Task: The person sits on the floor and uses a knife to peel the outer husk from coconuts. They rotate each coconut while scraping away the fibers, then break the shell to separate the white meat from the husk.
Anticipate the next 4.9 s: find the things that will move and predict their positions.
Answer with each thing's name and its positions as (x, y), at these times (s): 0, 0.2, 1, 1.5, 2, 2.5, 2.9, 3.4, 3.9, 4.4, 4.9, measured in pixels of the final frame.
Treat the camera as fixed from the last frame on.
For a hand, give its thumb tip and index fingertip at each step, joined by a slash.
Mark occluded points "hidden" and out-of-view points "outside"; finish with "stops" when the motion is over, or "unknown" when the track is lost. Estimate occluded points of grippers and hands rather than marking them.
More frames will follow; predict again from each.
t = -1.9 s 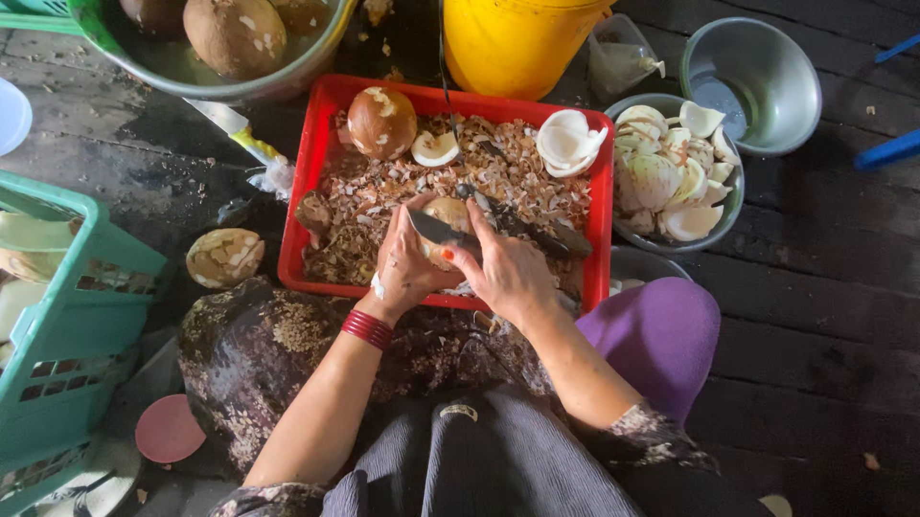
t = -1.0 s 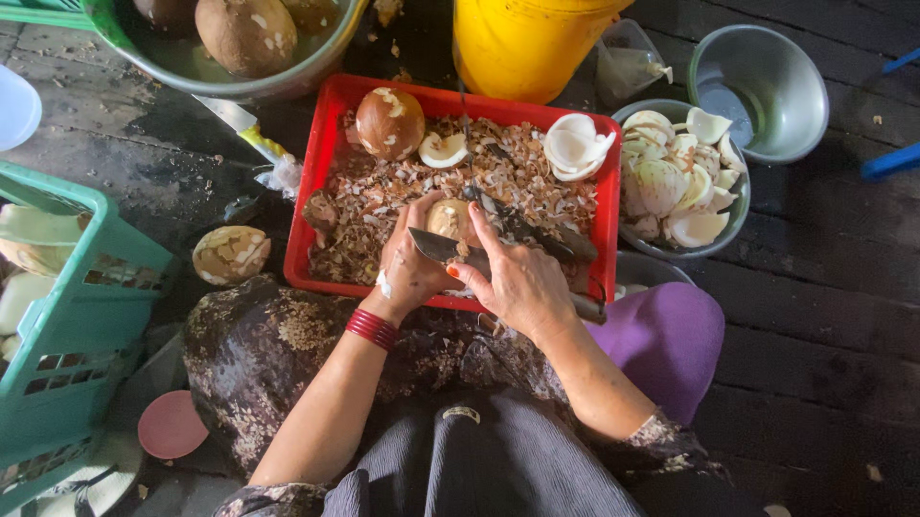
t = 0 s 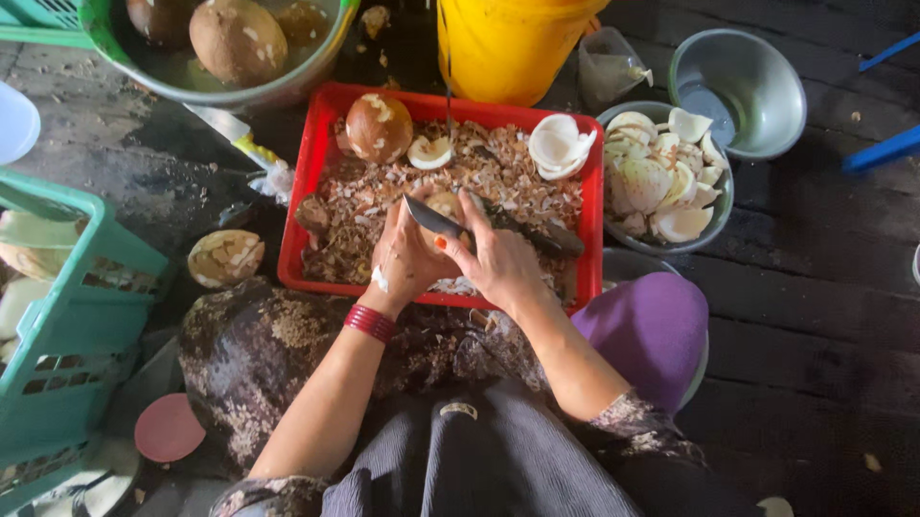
large dark broad-bladed knife: (447, 225) (451, 230) (447, 238) (456, 177) (442, 233) (465, 214) (452, 237) (457, 198) (438, 221) (468, 172) (453, 220)
right hand: (443, 243)/(468, 191) (447, 241)/(470, 187) (445, 255)/(474, 197) (464, 193)/(468, 213) (442, 251)/(470, 201) (464, 226)/(484, 192) (448, 247)/(479, 198) (461, 205)/(471, 192) (442, 236)/(472, 197) (467, 186)/(478, 194) (446, 236)/(472, 190)

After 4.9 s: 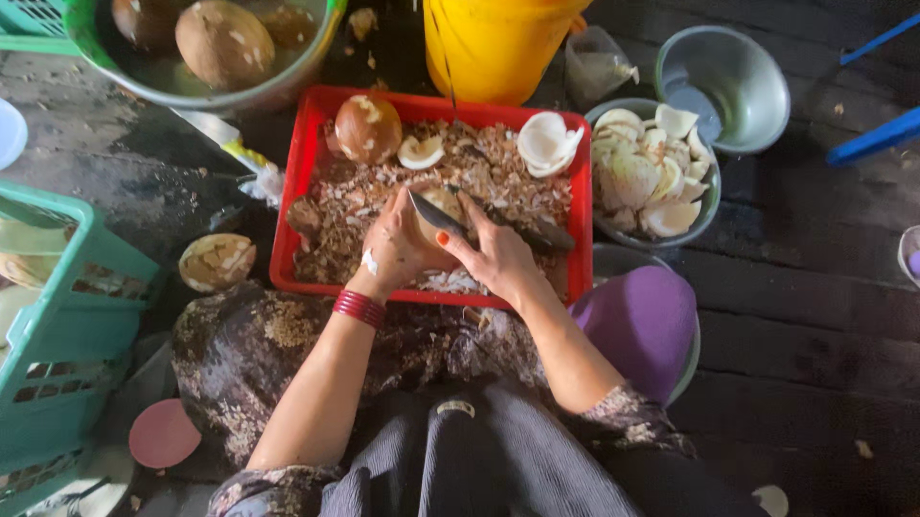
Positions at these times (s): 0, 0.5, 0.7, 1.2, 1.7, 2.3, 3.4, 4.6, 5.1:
large dark broad-bladed knife: (448, 223) (462, 186) (492, 275) (445, 245) (450, 242) (473, 221) (440, 244) (508, 279) (440, 226)
right hand: (442, 239)/(467, 193) (463, 190)/(450, 220) (474, 201)/(472, 242) (435, 250)/(472, 196) (442, 255)/(477, 207) (472, 216)/(464, 216) (446, 266)/(478, 210) (483, 218)/(472, 214) (443, 231)/(472, 201)

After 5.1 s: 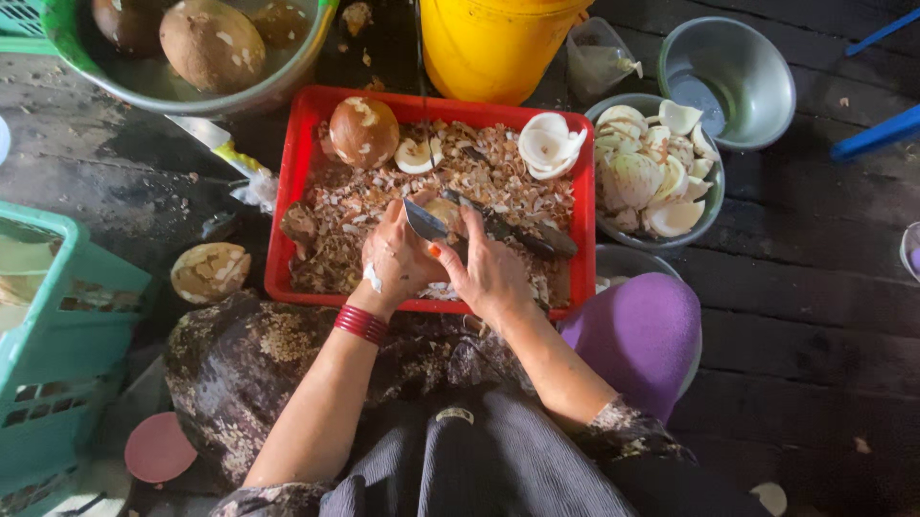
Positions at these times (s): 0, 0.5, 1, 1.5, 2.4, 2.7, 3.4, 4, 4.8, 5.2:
large dark broad-bladed knife: (434, 228) (449, 208) (435, 245) (497, 282) (450, 242) (488, 285) (496, 285) (451, 233) (500, 293) (438, 243)
left hand: (459, 261)/(430, 193) (463, 258)/(431, 198) (456, 269)/(424, 193) (459, 275)/(436, 193) (462, 265)/(433, 196) (462, 264)/(440, 201) (452, 281)/(406, 194) (456, 274)/(418, 194) (458, 271)/(423, 197) (450, 259)/(418, 196)
right hand: (437, 234)/(468, 201) (453, 230)/(479, 209) (440, 257)/(473, 200) (476, 194)/(468, 213) (444, 251)/(475, 208) (477, 197)/(461, 222) (471, 222)/(455, 229) (443, 254)/(472, 210) (472, 207)/(466, 199) (435, 250)/(472, 205)

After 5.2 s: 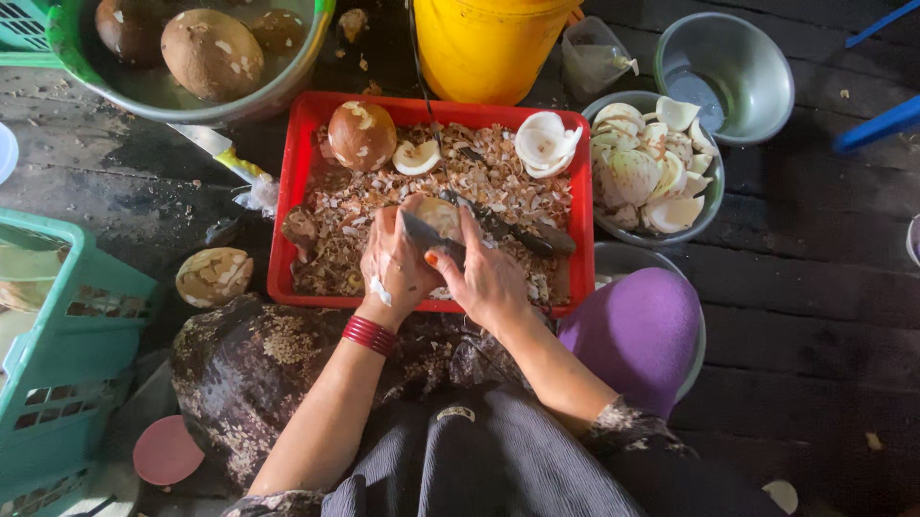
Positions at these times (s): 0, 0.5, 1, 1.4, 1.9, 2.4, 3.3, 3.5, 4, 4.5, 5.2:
pale tan shelled coconut: (437, 228) (438, 224) (432, 237) (427, 231) (419, 236) (433, 230) (434, 220) (433, 228) (434, 226) (430, 232) (431, 233)
large dark broad-bladed knife: (438, 243) (442, 237) (489, 279) (437, 217) (469, 232) (438, 250) (433, 234) (431, 231) (440, 241) (427, 257) (473, 130)
left hand: (450, 258)/(417, 196) (451, 266)/(416, 198) (457, 273)/(406, 198) (456, 263)/(407, 198) (450, 266)/(385, 197) (456, 266)/(416, 196) (454, 261)/(418, 193) (461, 264)/(418, 193) (459, 259)/(412, 194) (456, 267)/(405, 197) (455, 272)/(403, 196)
right hand: (434, 249)/(472, 204) (434, 256)/(471, 210) (480, 203)/(460, 231) (447, 227)/(461, 209) (472, 210)/(465, 215) (433, 265)/(472, 206) (433, 264)/(465, 200) (437, 240)/(462, 210) (442, 255)/(472, 214) (436, 266)/(469, 212) (504, 205)/(491, 189)

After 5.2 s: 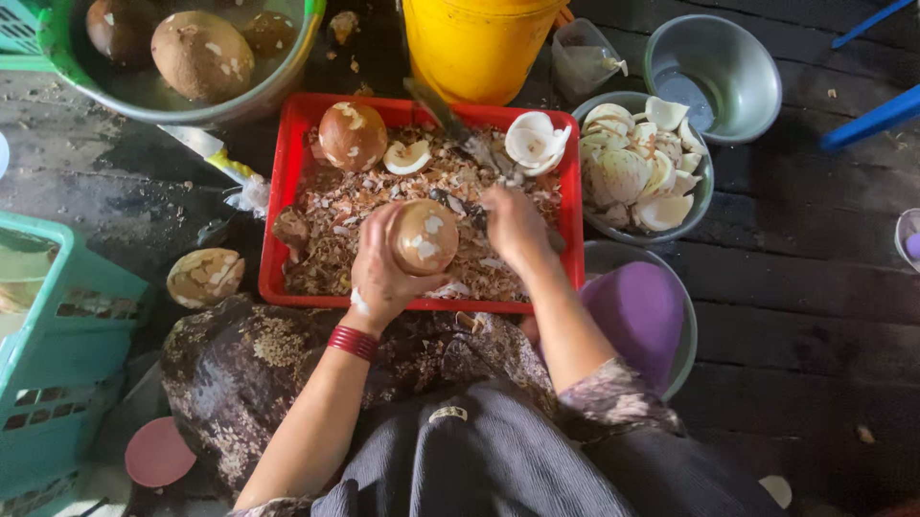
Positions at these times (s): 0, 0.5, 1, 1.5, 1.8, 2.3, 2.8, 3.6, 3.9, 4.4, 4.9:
pale tan shelled coconut: (424, 237) (423, 237) (428, 241) (430, 241) (434, 249) (426, 262) (440, 252) (434, 245) (441, 252) (438, 247) (430, 262)
small metal peeler: (470, 214) (477, 229) (443, 199) (441, 192) (441, 200) (405, 218) (448, 202) (436, 190) (442, 196) (449, 186) (407, 226)
left hand: (449, 275)/(395, 200) (449, 278)/(398, 197) (453, 273)/(413, 199) (447, 271)/(423, 212) (451, 282)/(425, 216) (443, 253)/(421, 208) (441, 281)/(434, 208) (448, 280)/(426, 215) (446, 285)/(433, 211) (452, 277)/(438, 217) (452, 277)/(430, 208)
right hand: (497, 209)/(484, 193) (502, 239)/(492, 212) (459, 212)/(448, 215) (452, 216)/(435, 217) (447, 213)/(432, 222) (452, 226)/(447, 225) (456, 215)/(448, 213) (442, 216)/(437, 212) (455, 217)/(449, 222) (453, 213)/(441, 213) (444, 236)/(447, 228)

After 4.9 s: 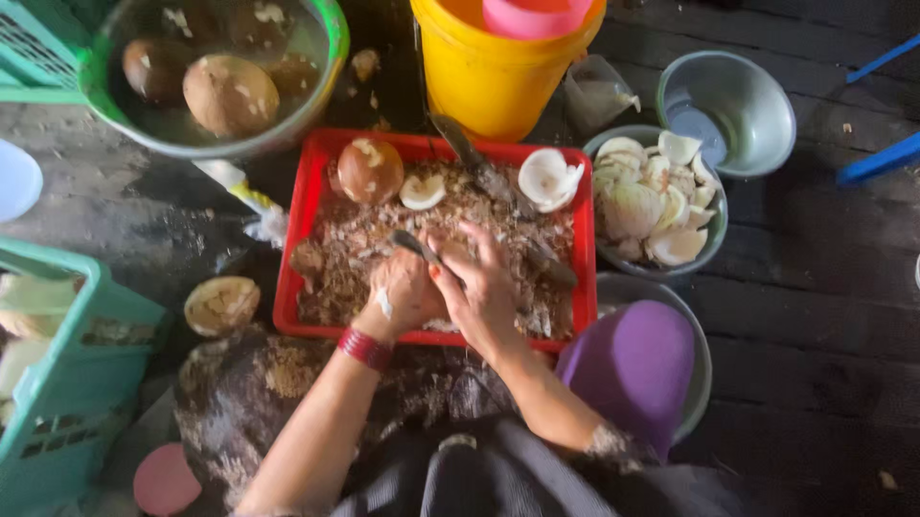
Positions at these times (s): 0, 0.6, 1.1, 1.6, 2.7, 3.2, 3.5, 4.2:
pale tan shelled coconut: (436, 280) (446, 267) (439, 274) (441, 263) stops
small metal peeler: (414, 247) (462, 210) (460, 236) (416, 252) (470, 210) (452, 216) (464, 205) (456, 208)
left hand: (458, 295)/(437, 227) (460, 293)/(440, 233) (459, 283)/(438, 228) (450, 275)/(436, 225) (464, 292)/(431, 218) (455, 267)/(436, 233) (458, 289)/(438, 232) (455, 292)/(442, 232)
right hand: (450, 254)/(453, 246) (462, 241)/(448, 238) (446, 242)/(446, 230) (449, 259)/(446, 251) (469, 239)/(455, 241) (455, 241)/(456, 242) (468, 233)/(458, 239) (458, 225)/(443, 230)

